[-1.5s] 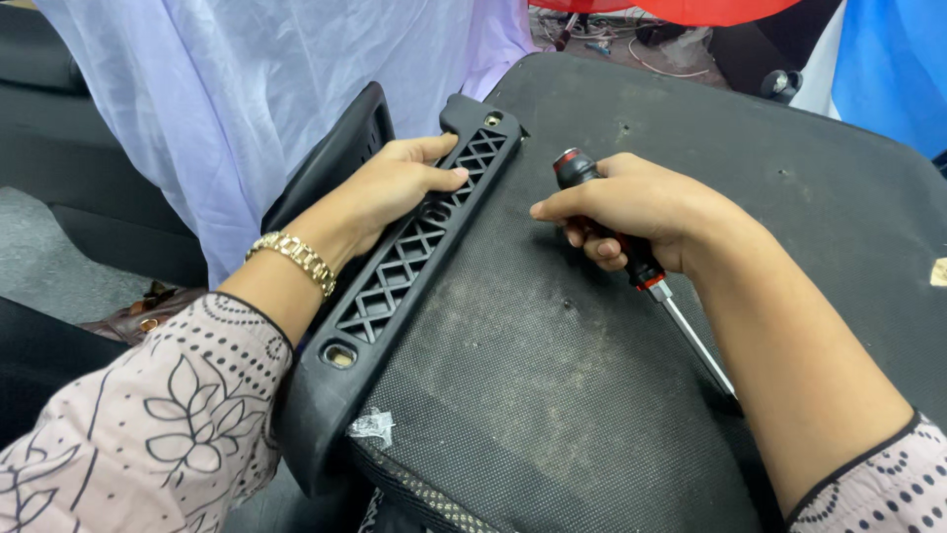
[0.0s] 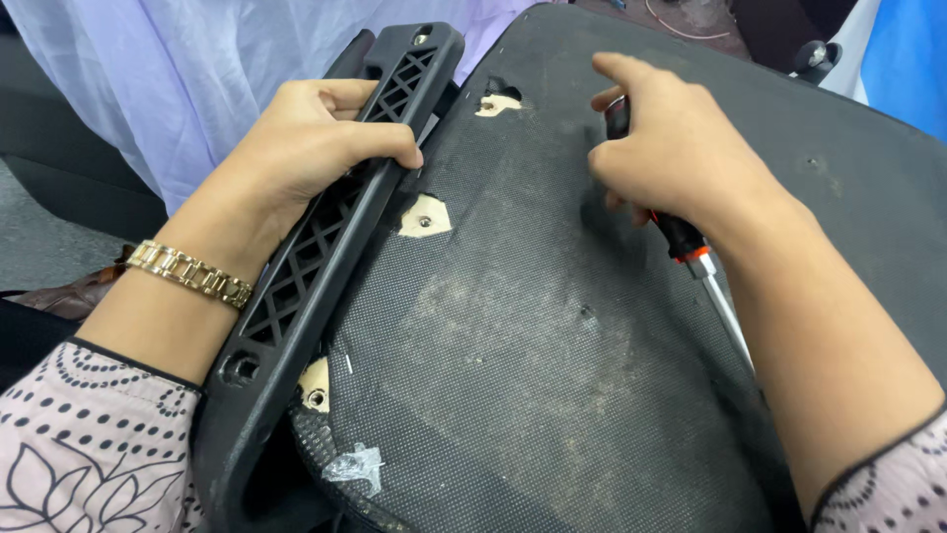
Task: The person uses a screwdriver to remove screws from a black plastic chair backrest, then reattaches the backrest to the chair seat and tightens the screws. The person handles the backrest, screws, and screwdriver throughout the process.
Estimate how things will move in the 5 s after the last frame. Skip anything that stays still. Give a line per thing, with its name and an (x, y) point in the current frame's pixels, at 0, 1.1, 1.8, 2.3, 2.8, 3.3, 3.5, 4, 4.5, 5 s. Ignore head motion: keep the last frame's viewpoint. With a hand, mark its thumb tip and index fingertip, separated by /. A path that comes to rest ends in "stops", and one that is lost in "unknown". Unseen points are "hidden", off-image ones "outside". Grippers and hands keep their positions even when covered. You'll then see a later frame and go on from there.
black plastic lattice chair bracket: (352, 192) (380, 251) (418, 222) (482, 181) (532, 138) (527, 150) (521, 152) (523, 155) (526, 145) (502, 184)
red and black screwdriver: (691, 252) (628, 236) (640, 264) (644, 289) (595, 347) (574, 327) (565, 316) (560, 316) (663, 314) (814, 396)
left hand: (412, 156)/(414, 130) (446, 223)/(413, 124) (403, 263)/(407, 264) (473, 200)/(481, 222) (434, 151)/(484, 188) (441, 380)/(406, 214) (426, 392)/(408, 216) (426, 405)/(407, 231) (408, 387)/(422, 212) (653, 15)/(630, 32)
right hand: (617, 161)/(594, 47) (489, 128)/(519, 82) (485, 156)/(519, 111) (471, 173)/(504, 85) (491, 206)/(523, 111) (522, 179)/(545, 114) (513, 184)/(539, 120) (508, 188)/(532, 123) (506, 179)/(528, 133) (565, 230)/(585, 173)

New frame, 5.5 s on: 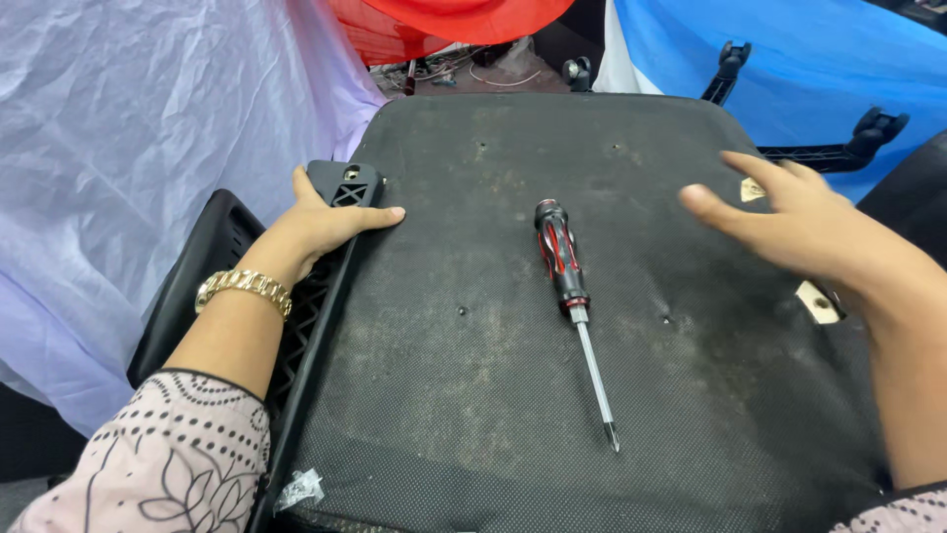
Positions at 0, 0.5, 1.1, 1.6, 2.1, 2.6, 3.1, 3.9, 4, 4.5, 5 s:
black plastic lattice chair bracket: (315, 281) (245, 388) (226, 285) (226, 285) (226, 285) (226, 285) (226, 285) (226, 285) (226, 285) (226, 285) (258, 320)
black fabric chair seat: (562, 289) (508, 332) (531, 289) stops
silver screw: hidden hidden hidden hidden hidden hidden hidden hidden hidden (460, 281) (389, 285)
left hand: (397, 218)/(283, 173) (324, 297)/(195, 269) (635, 161)/(608, 149) (926, 366)/(937, 361) outside/(941, 403) (944, 379)/(922, 377) (920, 323)/(895, 341) (879, 124)/(870, 175) (843, 65)/(845, 119) (313, 139)/(342, 136) (276, 282)/(222, 293)
right hand: (673, 210)/(715, 160) (662, 258)/(722, 199) (663, 235)/(680, 200) (900, 397)/(916, 371) (900, 448)/(905, 410) outside (877, 427)/(898, 420) (891, 184)/(872, 202) (849, 119)/(826, 140) (461, 309)/(486, 305) (485, 214)/(475, 209)

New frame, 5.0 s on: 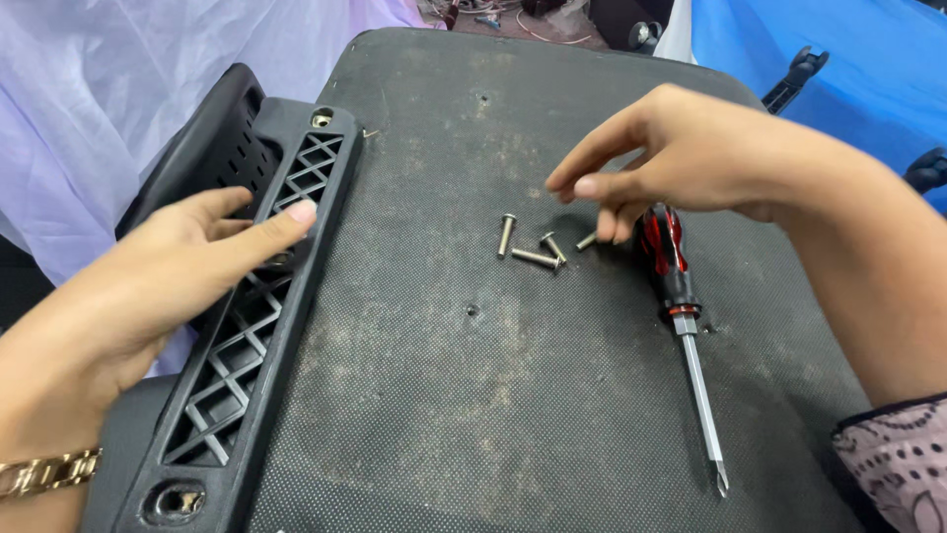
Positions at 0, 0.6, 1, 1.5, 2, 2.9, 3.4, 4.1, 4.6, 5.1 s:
black plastic lattice chair bracket: (275, 259) (286, 267) (271, 252) (271, 252) (286, 292) (284, 277) (314, 228) (284, 282) (251, 285) (254, 281)
silver screw: (553, 247) (553, 247) (553, 247) (563, 265) (582, 166) hidden hidden hidden hidden hidden
silver screw: (587, 240) (662, 314) stops
left hand: (305, 220)/(235, 217) (369, 224)/(309, 174) (503, 186)/(469, 141) (343, 68)/(323, 81) (366, 257)/(340, 215) (317, 325)/(306, 246) (339, 274)/(335, 211) (360, 511)/(298, 324) (319, 493)/(278, 330) (336, 500)/(278, 329)
right hand: (570, 197)/(550, 188) (597, 239)/(632, 188) (527, 296)/(541, 257) (533, 299)/(565, 280) (588, 145)/(567, 147) (415, 402)/(434, 354) (501, 230)/(516, 219) (331, 368)/(316, 290) (316, 296)/(323, 253) (293, 347)/(282, 287)

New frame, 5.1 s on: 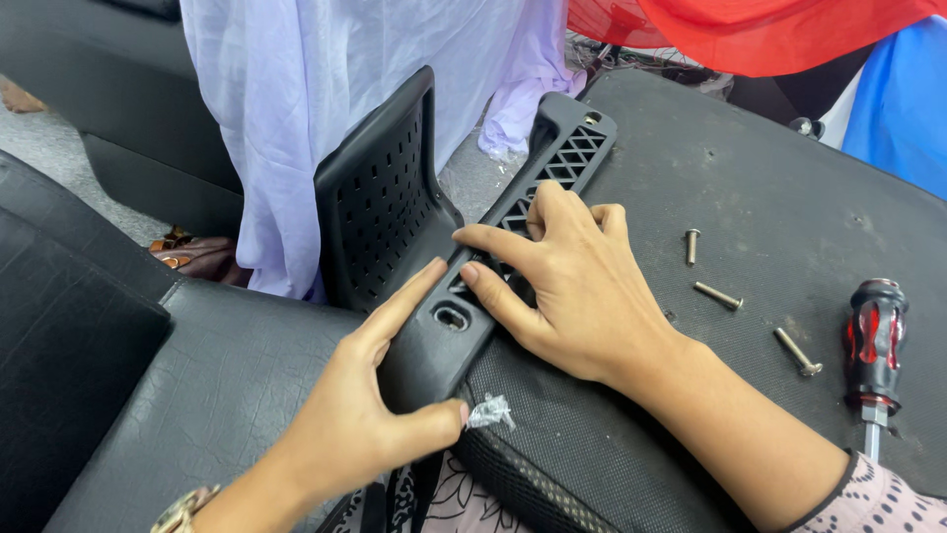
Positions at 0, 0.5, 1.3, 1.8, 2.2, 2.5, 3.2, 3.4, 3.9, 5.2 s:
black plastic lattice chair bracket: (530, 212) (527, 200) (567, 173) (573, 171) (568, 174) (562, 166) (568, 182) (563, 183) (565, 166) (558, 148)
left hand: (455, 419)/(440, 270) (426, 286)/(435, 275) (518, 202)/(532, 229) (496, 265)/(496, 234) (480, 327)/(473, 224) (471, 320)/(464, 228) (508, 358)/(477, 242) (509, 350)/(433, 253) (492, 312)/(452, 240) (496, 333)/(426, 223)
right hand: (468, 284)/(465, 237) (453, 312)/(468, 263) (483, 272)/(532, 293) (521, 227)/(552, 259) (566, 206)/(586, 247) (547, 212)/(569, 244) (557, 202)/(578, 240) (554, 207)/(579, 236) (555, 192)/(587, 220) (565, 164)/(585, 207)

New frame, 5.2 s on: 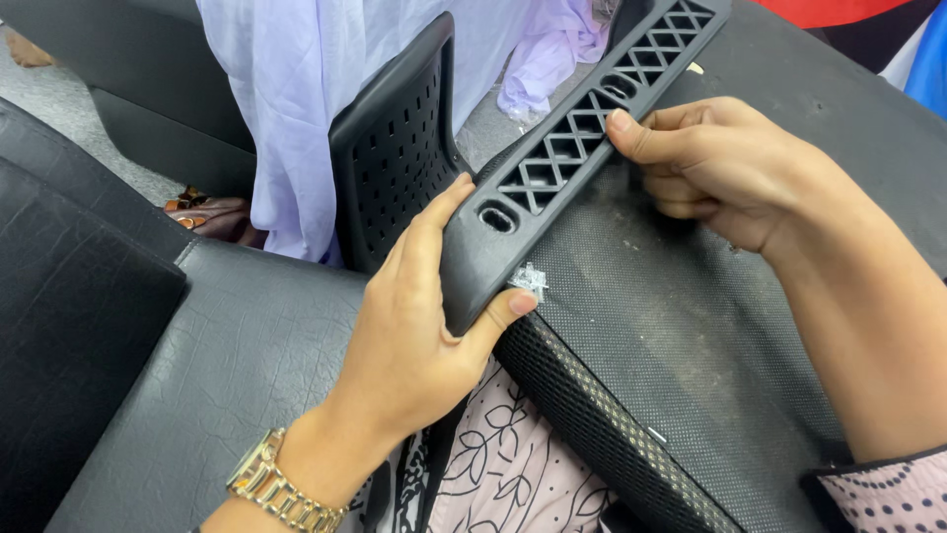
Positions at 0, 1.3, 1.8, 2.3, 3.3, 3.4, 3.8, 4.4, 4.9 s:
black plastic lattice chair bracket: (618, 87) (596, 118) (598, 116) (599, 127) (596, 149) (598, 147) (600, 147) (601, 158) (602, 154)
silver screw: hidden hidden hidden hidden (596, 181) (589, 171) (503, 215) (503, 236) (503, 253)
left hand: (539, 294)/(466, 177) (512, 279)/(460, 190) (519, 277)/(469, 185) (536, 290)/(482, 184) (531, 306)/(485, 203) (530, 307)/(480, 206) (530, 304)/(487, 195) (521, 300)/(504, 227) (525, 301)/(502, 242)
right hand: (611, 117)/(631, 165) (583, 149)/(615, 167) (584, 155)/(613, 117) (591, 170)/(603, 136) (626, 97)/(586, 161) (623, 109)/(573, 152) (516, 190)/(509, 150) (485, 260)/(494, 225) (535, 250)/(486, 235)

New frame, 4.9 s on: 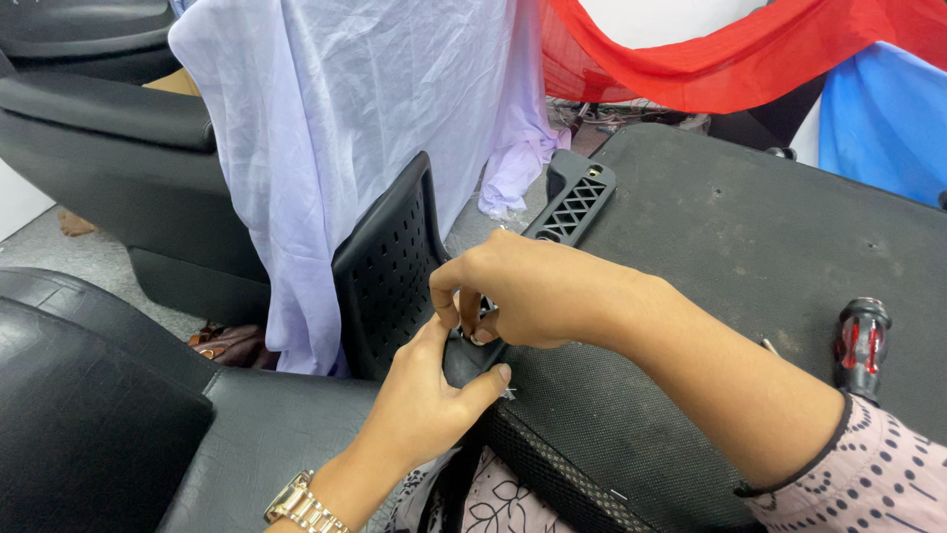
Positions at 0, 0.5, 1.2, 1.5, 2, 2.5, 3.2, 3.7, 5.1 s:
silver screw: (476, 335) (486, 336) hidden hidden hidden (489, 317) (487, 313) (482, 330) (465, 340)
left hand: (504, 373)/(479, 322) (513, 372)/(478, 308) (511, 370)/(480, 302) (511, 367)/(482, 307) (513, 368)/(480, 293) (514, 366)/(481, 294) (515, 365)/(483, 294) (514, 365)/(479, 286) (551, 254)/(551, 267)
right hand: (503, 328)/(460, 322) (507, 316)/(457, 307) (478, 335)/(466, 317) (472, 332)/(464, 320) (480, 345)/(477, 325) (499, 337)/(488, 329) (501, 334)/(481, 321) (491, 344)/(486, 326) (580, 201)/(594, 195)

